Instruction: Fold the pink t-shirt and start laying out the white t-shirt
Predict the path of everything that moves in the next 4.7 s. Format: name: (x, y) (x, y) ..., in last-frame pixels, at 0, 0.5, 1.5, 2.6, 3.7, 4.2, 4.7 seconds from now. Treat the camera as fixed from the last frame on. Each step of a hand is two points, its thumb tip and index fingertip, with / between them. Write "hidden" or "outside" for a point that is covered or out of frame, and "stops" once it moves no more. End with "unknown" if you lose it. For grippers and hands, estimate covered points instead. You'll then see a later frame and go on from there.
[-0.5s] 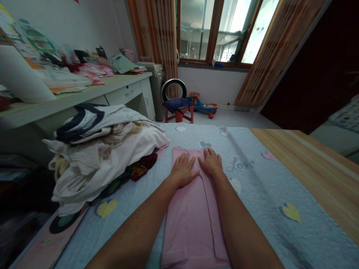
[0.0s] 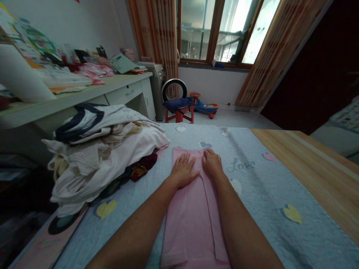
left hand: (199, 172)/(195, 159) (199, 172)/(195, 159) (193, 165)/(191, 155) (186, 159)/(187, 156) (193, 169)/(193, 159) stops
right hand: (204, 157)/(203, 151) (204, 157)/(207, 149) (196, 159)/(192, 155) (195, 160)/(192, 155) (195, 158)/(195, 157) (199, 161)/(197, 160) (201, 169)/(198, 166)

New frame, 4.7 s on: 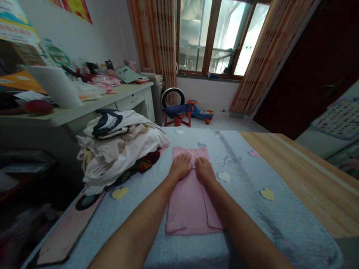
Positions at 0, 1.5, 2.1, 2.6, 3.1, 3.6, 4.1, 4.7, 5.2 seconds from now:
left hand: (191, 164)/(191, 156) (190, 164)/(190, 161) (185, 174)/(189, 167) (184, 178)/(187, 170) (183, 179)/(187, 171) (183, 179)/(187, 171) (184, 181)/(187, 171) (186, 203)/(188, 190) (187, 214)/(185, 204)
right hand: (197, 163)/(195, 161) (206, 189)/(199, 179) (205, 193)/(199, 184) (205, 202)/(200, 190) (199, 210)/(193, 202) (187, 227)/(180, 225) (184, 227)/(181, 231) (192, 217)/(188, 222) (199, 211)/(194, 211)

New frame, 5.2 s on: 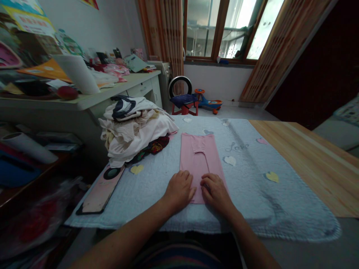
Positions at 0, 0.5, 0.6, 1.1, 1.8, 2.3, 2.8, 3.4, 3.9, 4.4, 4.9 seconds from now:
left hand: (194, 188)/(193, 181) (190, 197)/(189, 194) (188, 197)/(190, 194) (189, 193)/(192, 193) (187, 202)/(192, 196) (188, 195)/(189, 197) (182, 185)/(181, 186) (182, 167)/(186, 165) (184, 167)/(188, 160) (184, 187)/(187, 172) (184, 195)/(188, 177)
right hand: (205, 187)/(201, 186) (204, 187)/(201, 186) (204, 186)/(200, 186) (204, 186)/(201, 186) (204, 185)/(201, 185) (189, 180)/(186, 170) (191, 180)/(187, 170) (191, 179)/(187, 170) (191, 179)/(187, 170) (192, 180)/(187, 170) (192, 187)/(185, 176)

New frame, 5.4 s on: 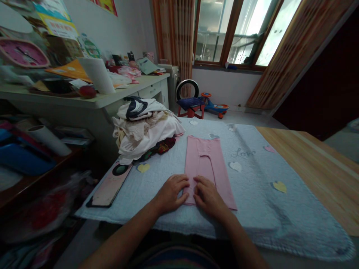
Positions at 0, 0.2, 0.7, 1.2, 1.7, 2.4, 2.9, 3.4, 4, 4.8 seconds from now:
left hand: (186, 194)/(191, 186) (186, 194)/(190, 189) (189, 199)/(191, 189) (190, 200)/(192, 191) (186, 198)/(191, 192) (185, 200)/(190, 200) (185, 201)/(191, 200) (189, 192)/(193, 190) (189, 196)/(194, 183) (192, 177)/(197, 173)
right hand: (198, 196)/(195, 196) (199, 204)/(193, 196) (200, 199)/(193, 197) (199, 191)/(194, 186) (201, 194)/(193, 191) (202, 199)/(194, 196) (202, 199)/(195, 198) (202, 200)/(196, 200) (200, 194)/(195, 191) (201, 193)/(196, 192)

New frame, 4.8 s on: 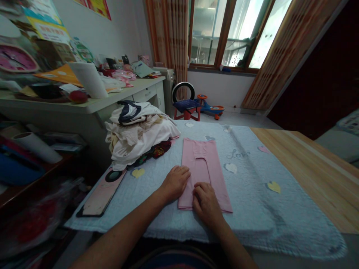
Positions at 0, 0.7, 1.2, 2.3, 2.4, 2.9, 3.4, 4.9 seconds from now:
left hand: (187, 181)/(192, 176) (193, 172)/(197, 166) (193, 169)/(197, 162) (204, 186)/(202, 175) (203, 183)/(202, 173) (196, 165)/(196, 156) (202, 172)/(199, 161) (207, 198)/(205, 178)
right hand: (197, 197)/(192, 196) (203, 194)/(198, 194) (214, 188)/(208, 183) (212, 191)/(207, 186) (212, 191)/(207, 187) (214, 193)/(207, 189) (213, 193)/(207, 189) (224, 184)/(225, 187)

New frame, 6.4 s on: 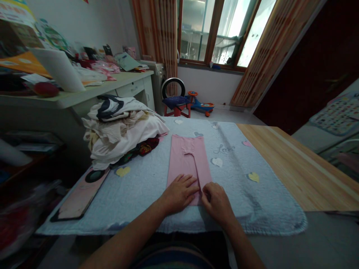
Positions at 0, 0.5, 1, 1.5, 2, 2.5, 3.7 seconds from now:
left hand: (193, 198)/(200, 189) (194, 197)/(201, 190) (194, 198)/(202, 196) (191, 195)/(198, 197) (182, 183)/(186, 175) (192, 173)/(194, 165) (198, 185)/(196, 168)
right hand: (205, 193)/(204, 196) (205, 192)/(203, 197) (199, 171)/(195, 163) (200, 184)/(195, 173) (200, 189)/(196, 177) (201, 166)/(195, 163) (198, 163)/(194, 157)

